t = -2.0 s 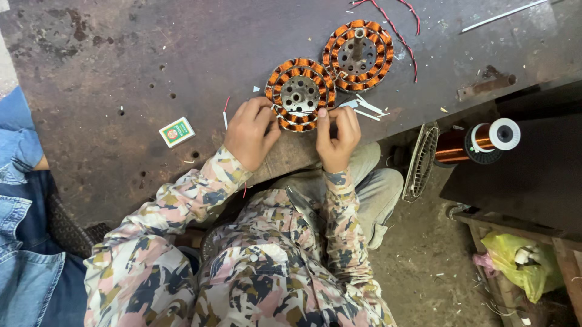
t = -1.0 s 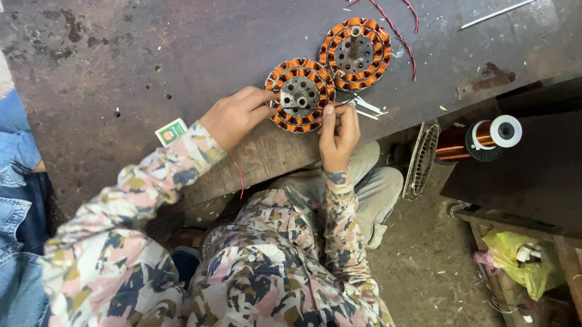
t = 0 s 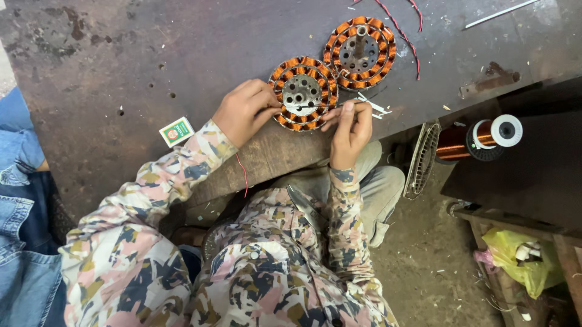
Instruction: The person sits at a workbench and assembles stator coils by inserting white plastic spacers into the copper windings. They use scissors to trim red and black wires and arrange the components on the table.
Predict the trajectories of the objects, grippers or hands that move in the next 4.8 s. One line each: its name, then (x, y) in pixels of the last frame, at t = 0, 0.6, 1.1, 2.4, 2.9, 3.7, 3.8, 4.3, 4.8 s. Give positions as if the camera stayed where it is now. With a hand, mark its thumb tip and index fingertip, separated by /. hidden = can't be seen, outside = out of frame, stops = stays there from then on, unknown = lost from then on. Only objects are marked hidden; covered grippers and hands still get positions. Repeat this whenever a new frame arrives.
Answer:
left hand: (277, 112)/(272, 104) (293, 105)/(287, 97) (271, 88)/(260, 81) (283, 93)/(286, 84) (338, 89)/(348, 89) (300, 127)/(310, 85) (296, 127)/(306, 94) (271, 123)/(287, 99) (266, 109)/(279, 89)
right hand: (349, 105)/(343, 111) (326, 99)/(338, 81) (326, 97)/(337, 84) (341, 90)/(354, 69) (347, 92)/(353, 91) (298, 112)/(295, 98) (302, 118)/(301, 108) (294, 127)/(304, 110) (317, 145)/(326, 136)

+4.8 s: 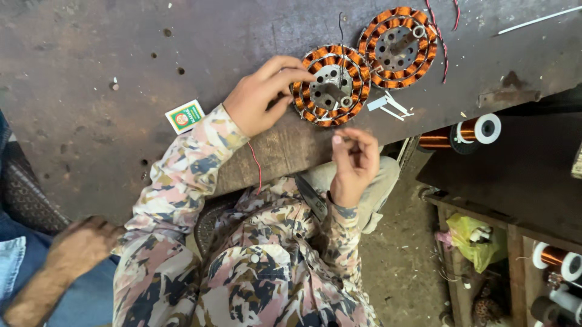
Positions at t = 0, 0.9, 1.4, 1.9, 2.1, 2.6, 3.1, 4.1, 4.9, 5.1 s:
left hand: (289, 97)/(309, 79) (281, 89)/(287, 80) (299, 163)/(308, 156) (295, 115)/(296, 103) (294, 112)/(292, 102) (291, 112)/(295, 103) (289, 104)/(289, 99) (285, 110)/(289, 100) (270, 100)/(269, 92) (271, 97)/(270, 89)
right hand: (335, 139)/(346, 132) (330, 144)/(332, 140) (331, 147)/(334, 143) (328, 149)/(329, 136) (328, 148)/(329, 135) (328, 148)/(327, 136) (384, 161)/(387, 155) (361, 163)/(404, 167) (380, 124)/(397, 111) (386, 109)/(393, 103)

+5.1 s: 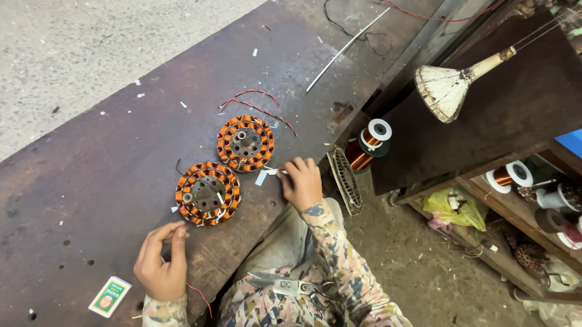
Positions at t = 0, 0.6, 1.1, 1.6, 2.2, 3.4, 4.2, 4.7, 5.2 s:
short white sleeve tube: (276, 173) (288, 180) (288, 132) (288, 123) (323, 122) (320, 229) (374, 168) (317, 115) (280, 218)
red wire piece: (266, 112) (266, 112) (266, 112) (265, 107) (304, 103) (287, 217) (90, 255) (161, 236) (258, 238)
black wire piece: (268, 114) (268, 114) (268, 114) (267, 109) (304, 105) (306, 239) (299, 158) (295, 114) (292, 116)
left hand: (180, 229)/(176, 224) (178, 227)/(173, 222) (178, 228)/(173, 224) (171, 228)/(166, 224) (160, 229)/(153, 226) (301, 247)/(303, 227) (118, 303)/(87, 275) (189, 279)/(187, 260) (281, 281)/(286, 270)
right hand: (279, 174)/(280, 168) (281, 180)/(287, 176) (292, 134)/(294, 130) (283, 118)/(288, 116) (316, 119)/(315, 123) (316, 235)/(311, 237) (367, 168)/(362, 173) (311, 112)/(316, 115) (278, 229)/(271, 228)

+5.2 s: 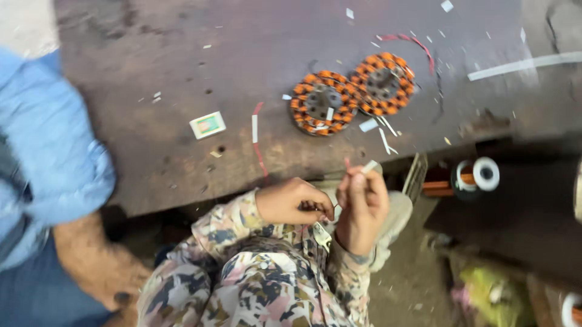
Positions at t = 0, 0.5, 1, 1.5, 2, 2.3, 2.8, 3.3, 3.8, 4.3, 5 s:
short white sleeve tube: (368, 167) (318, 167) (317, 167) (342, 180) (349, 182) (350, 180) (337, 177) (335, 148) (322, 169) (335, 215) (368, 323)
left hand: (322, 217)/(332, 213) (315, 168)/(319, 156) (300, 160)/(295, 152) (314, 177)/(321, 171) (321, 179)/(329, 172) (322, 178)/(332, 167) (317, 178)/(321, 171) (326, 168)/(327, 155) (315, 185)/(321, 174) (337, 238)/(346, 224) outside
right hand: (358, 175)/(352, 170) (313, 178)/(314, 168) (309, 174)/(312, 165) (328, 181)/(337, 178) (331, 177)/(338, 176) (332, 175)/(337, 175) (330, 184)/(328, 173) (322, 187)/(317, 180) (324, 189)/(333, 168) (331, 232)/(348, 214) (367, 312)/(379, 298)

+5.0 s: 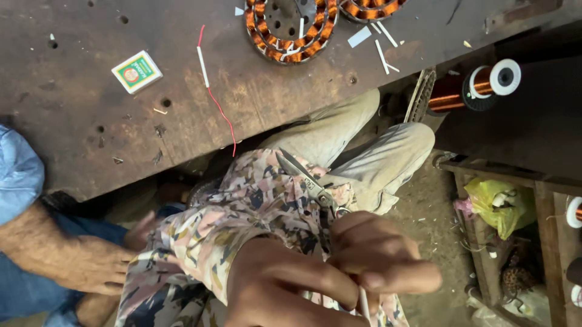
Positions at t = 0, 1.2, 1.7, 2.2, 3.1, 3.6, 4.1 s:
short white sleeve tube: (364, 304) hidden (321, 150) hidden hidden hidden hidden
left hand: outside (364, 258)/(375, 254) (314, 148)/(322, 142) (307, 144)/(311, 136) (312, 141)/(318, 133) (300, 139)/(306, 131) (290, 144)/(289, 137)
right hand: (362, 288)/(377, 271) (357, 207)/(353, 187) (327, 161)/(324, 146) (316, 153)/(309, 150) (321, 144)/(309, 153) (307, 149)/(295, 146) (298, 155)/(304, 152)

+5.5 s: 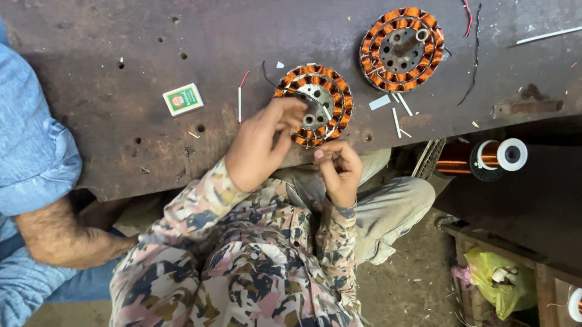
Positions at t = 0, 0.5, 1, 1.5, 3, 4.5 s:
left hand: (291, 131)/(301, 106) (304, 151)/(301, 144) (311, 152)/(310, 143) (310, 143)/(310, 133) (317, 134)/(312, 127) (300, 157)/(300, 147)
right hand: (319, 153)/(321, 152) (322, 143)/(325, 138) (320, 143)/(322, 143) (319, 142)/(321, 136) (321, 137)/(320, 122) (306, 153)/(307, 144)

